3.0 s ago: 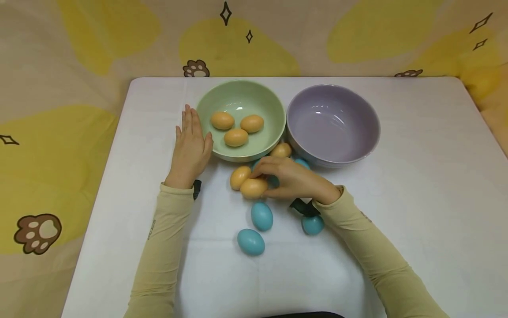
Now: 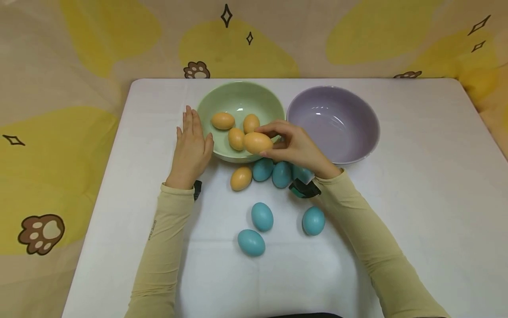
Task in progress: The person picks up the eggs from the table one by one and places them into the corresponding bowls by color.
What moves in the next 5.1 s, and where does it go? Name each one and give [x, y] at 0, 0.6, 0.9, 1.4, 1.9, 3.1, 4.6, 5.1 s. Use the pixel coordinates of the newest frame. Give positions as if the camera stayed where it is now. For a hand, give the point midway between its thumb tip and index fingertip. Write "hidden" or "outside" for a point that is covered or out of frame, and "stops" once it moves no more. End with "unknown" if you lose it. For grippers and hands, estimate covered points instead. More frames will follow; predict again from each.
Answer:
orange egg: [258, 143] [249, 140] [247, 139] [242, 145] [240, 148] [252, 142] stops
right hand: [255, 144] [247, 140] [244, 139] [239, 144] [238, 147] [249, 154] [242, 180] [242, 184]

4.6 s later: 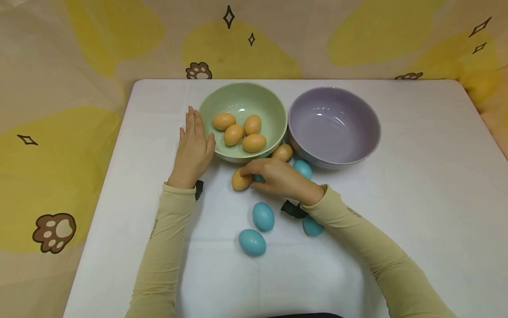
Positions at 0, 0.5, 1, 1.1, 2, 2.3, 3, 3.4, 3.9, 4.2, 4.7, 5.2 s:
orange egg: [242, 179] [242, 187] [239, 191] [238, 194] [238, 189] [240, 186] [243, 178] [246, 173] [248, 170] [249, 166] [252, 163] [252, 152]
right hand: [244, 180] [243, 184] [237, 193] [237, 195] [236, 191] [238, 187] [242, 180] [245, 176] [247, 172] [250, 170] [251, 166] [252, 155]

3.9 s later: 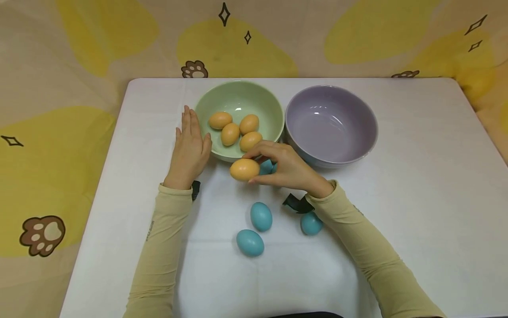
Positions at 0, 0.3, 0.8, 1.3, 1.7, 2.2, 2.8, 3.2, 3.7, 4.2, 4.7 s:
orange egg: [245, 170] [246, 166] [249, 163] [249, 152] [244, 145] [239, 142] [234, 142] [234, 144] [235, 147] stops
right hand: [244, 172] [246, 170] [248, 166] [248, 155] [243, 147] [237, 142] [231, 142] [231, 144] [232, 145] [233, 142] [239, 137]

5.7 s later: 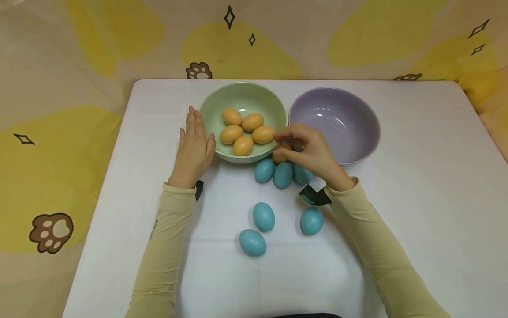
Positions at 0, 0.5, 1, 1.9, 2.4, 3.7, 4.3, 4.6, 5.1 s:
orange egg: [280, 155] [280, 155] [280, 155] [281, 154] [280, 155] [273, 158] [264, 143] [258, 139] [255, 144]
right hand: [272, 147] [278, 163] [281, 166] [275, 163] [279, 159] [272, 160] [264, 144] [258, 141] [253, 145]

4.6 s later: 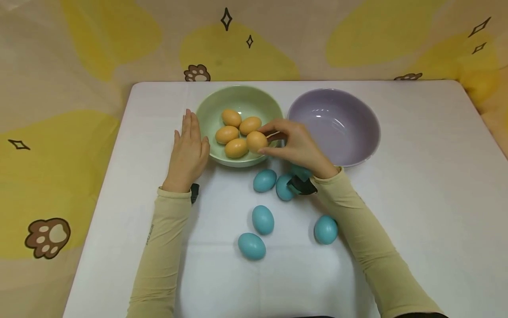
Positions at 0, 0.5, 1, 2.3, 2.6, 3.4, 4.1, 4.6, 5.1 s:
orange egg: [256, 142] [253, 146] [252, 147] [243, 142] stops
right hand: [256, 144] [251, 148] [251, 148] [254, 143] [260, 140] [299, 176] [320, 211] [316, 223] [313, 232]

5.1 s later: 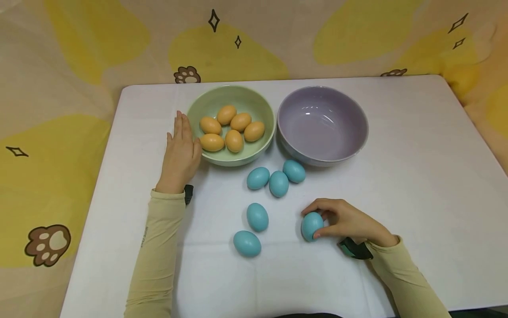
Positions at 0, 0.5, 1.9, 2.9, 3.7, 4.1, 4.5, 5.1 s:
blue egg: [312, 226] [312, 225] [314, 203] [321, 153] [316, 147] [311, 146] [311, 148] [315, 149]
right hand: [306, 227] [307, 228] [308, 204] [316, 154] [309, 148] [306, 147] [306, 149] [309, 135]

